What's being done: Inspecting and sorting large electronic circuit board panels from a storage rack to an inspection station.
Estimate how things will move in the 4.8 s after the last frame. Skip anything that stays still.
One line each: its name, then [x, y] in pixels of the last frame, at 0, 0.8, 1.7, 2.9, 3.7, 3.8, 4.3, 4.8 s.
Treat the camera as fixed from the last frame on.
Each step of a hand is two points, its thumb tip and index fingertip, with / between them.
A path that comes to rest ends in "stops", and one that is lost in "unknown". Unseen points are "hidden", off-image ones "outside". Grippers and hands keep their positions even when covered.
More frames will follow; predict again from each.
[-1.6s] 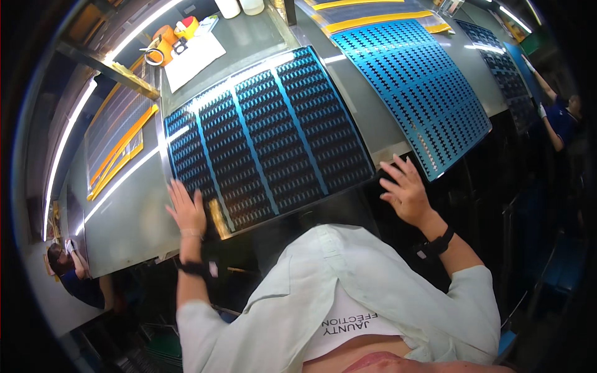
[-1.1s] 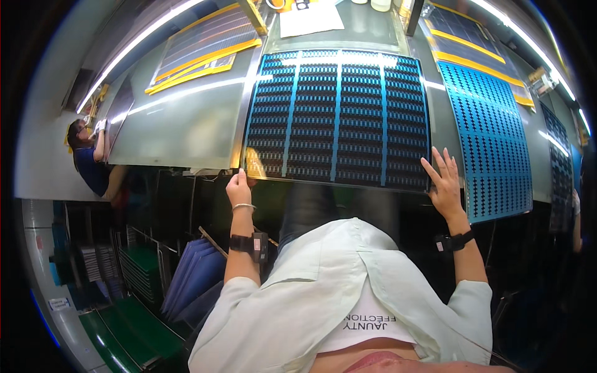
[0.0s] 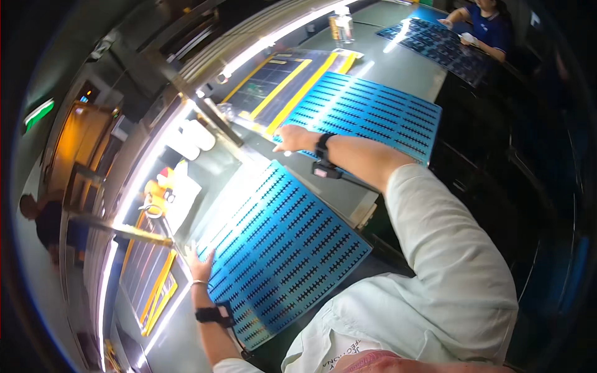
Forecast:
blue perforated circuit board panel: [368, 114] [373, 117] [353, 146] [368, 131] stops
black patterned film sheet: hidden hidden [360, 150] [321, 160] [273, 266] [270, 261] [262, 256] [267, 257]
left hand: [209, 253]/[192, 242] [292, 183]/[280, 171] [324, 174]/[333, 170] [254, 202]/[284, 185] [186, 288]/[188, 282] [178, 282]/[178, 277] [169, 270]/[169, 265] [198, 260]/[187, 258]
right hand: [280, 150]/[281, 134] [450, 119]/[445, 110] [382, 241]/[383, 219] [455, 154]/[451, 146] [374, 248]/[373, 248] [369, 249]/[372, 251] [371, 243]/[377, 243] [378, 238]/[385, 238]

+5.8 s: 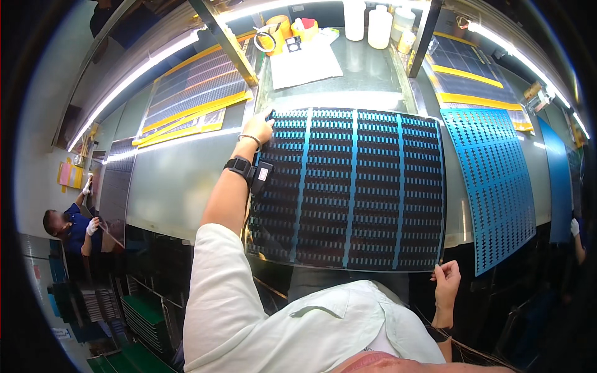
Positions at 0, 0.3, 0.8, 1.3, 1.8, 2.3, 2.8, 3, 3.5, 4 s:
blue perforated circuit board panel: [351, 182] [351, 182] [351, 182] [351, 182] [351, 182] [354, 195] [355, 205] [379, 195] hidden hidden
black patterned film sheet: [351, 186] [353, 185] [352, 184] [355, 182] [364, 184] [357, 206] [364, 220] [396, 218] hidden hidden
left hand: [272, 121]/[271, 108] [274, 122]/[271, 109] [271, 121]/[267, 107] [274, 123]/[262, 107] [269, 128]/[252, 114] [250, 254]/[241, 256] [254, 250]/[256, 238] [257, 249]/[254, 247] [404, 147]/[412, 142] [419, 232]/[421, 231]

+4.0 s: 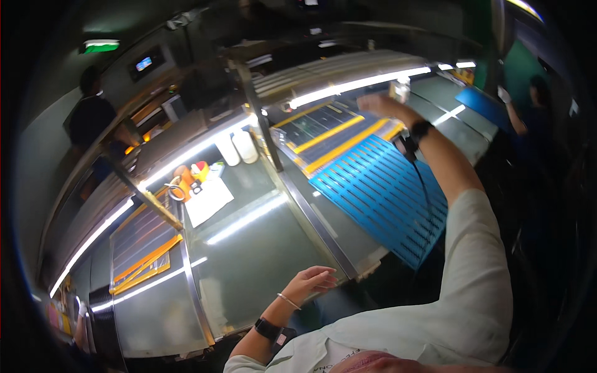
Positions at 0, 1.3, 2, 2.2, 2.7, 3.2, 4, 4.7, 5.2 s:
blue perforated circuit board panel: [384, 196] [391, 251] [515, 349] [494, 352] [491, 342] [490, 341] [491, 338] hidden hidden
left hand: [325, 273]/[333, 272] [298, 304]/[305, 302] [290, 315]/[285, 309] [286, 313]/[280, 308] [282, 314]/[274, 308] [279, 317]/[271, 311] [290, 324]/[279, 318] [310, 343]/[304, 336] outside
right hand: [368, 111]/[369, 105] [433, 292]/[427, 286] outside outside [474, 369]/[478, 369] [476, 366]/[479, 365] [478, 360]/[482, 359] [397, 329]/[387, 322] [281, 319]/[268, 322]

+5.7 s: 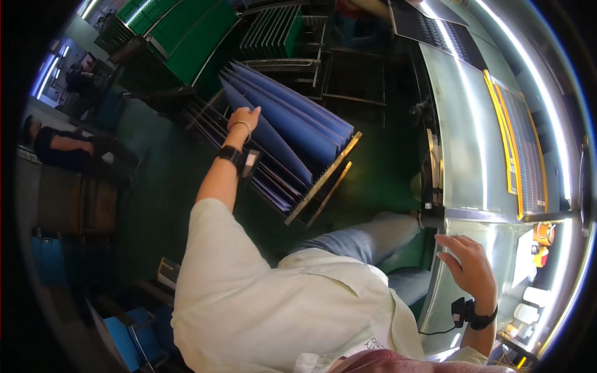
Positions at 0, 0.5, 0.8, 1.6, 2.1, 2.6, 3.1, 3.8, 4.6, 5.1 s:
plain violet-blue panel: [269, 138] [268, 140] [263, 139] [249, 135] [247, 133] [244, 127] [250, 120] [252, 130] hidden hidden
left hand: [259, 108]/[248, 115] [249, 104]/[244, 108] [241, 108]/[239, 113] [218, 96]/[215, 105] [207, 73]/[205, 79] [201, 80]/[198, 84] [196, 68]/[193, 73] [202, 76]/[190, 88] [272, 91]/[265, 104] [266, 94]/[263, 112]
right hand: [444, 255]/[443, 239] [331, 186]/[336, 174] [306, 180]/[311, 176] [310, 185]/[308, 180] [315, 185]/[313, 180] [309, 183]/[306, 176] [323, 176]/[318, 166] [306, 169]/[307, 155] [410, 238]/[415, 226] [403, 259]/[409, 249]

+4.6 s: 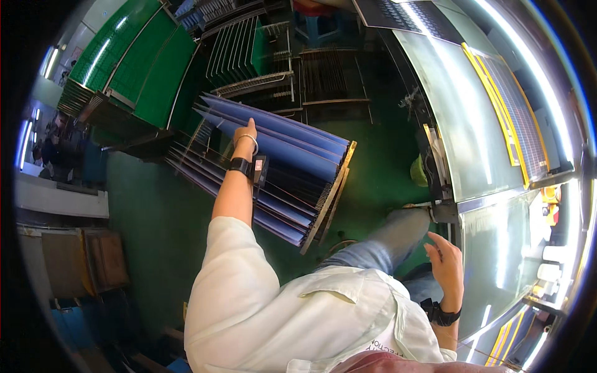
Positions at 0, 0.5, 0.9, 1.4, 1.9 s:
plain violet-blue panel: [275, 149] [277, 157] [279, 163] [283, 153] hidden
left hand: [251, 118]/[248, 133] [246, 124]/[247, 143] [248, 131]/[244, 138] [235, 115]/[240, 120] [76, 33]/[98, 28]
right hand: [430, 247]/[432, 234] [426, 267]/[430, 255] [426, 276]/[430, 265] [426, 276]/[430, 265] [396, 230]/[345, 234]

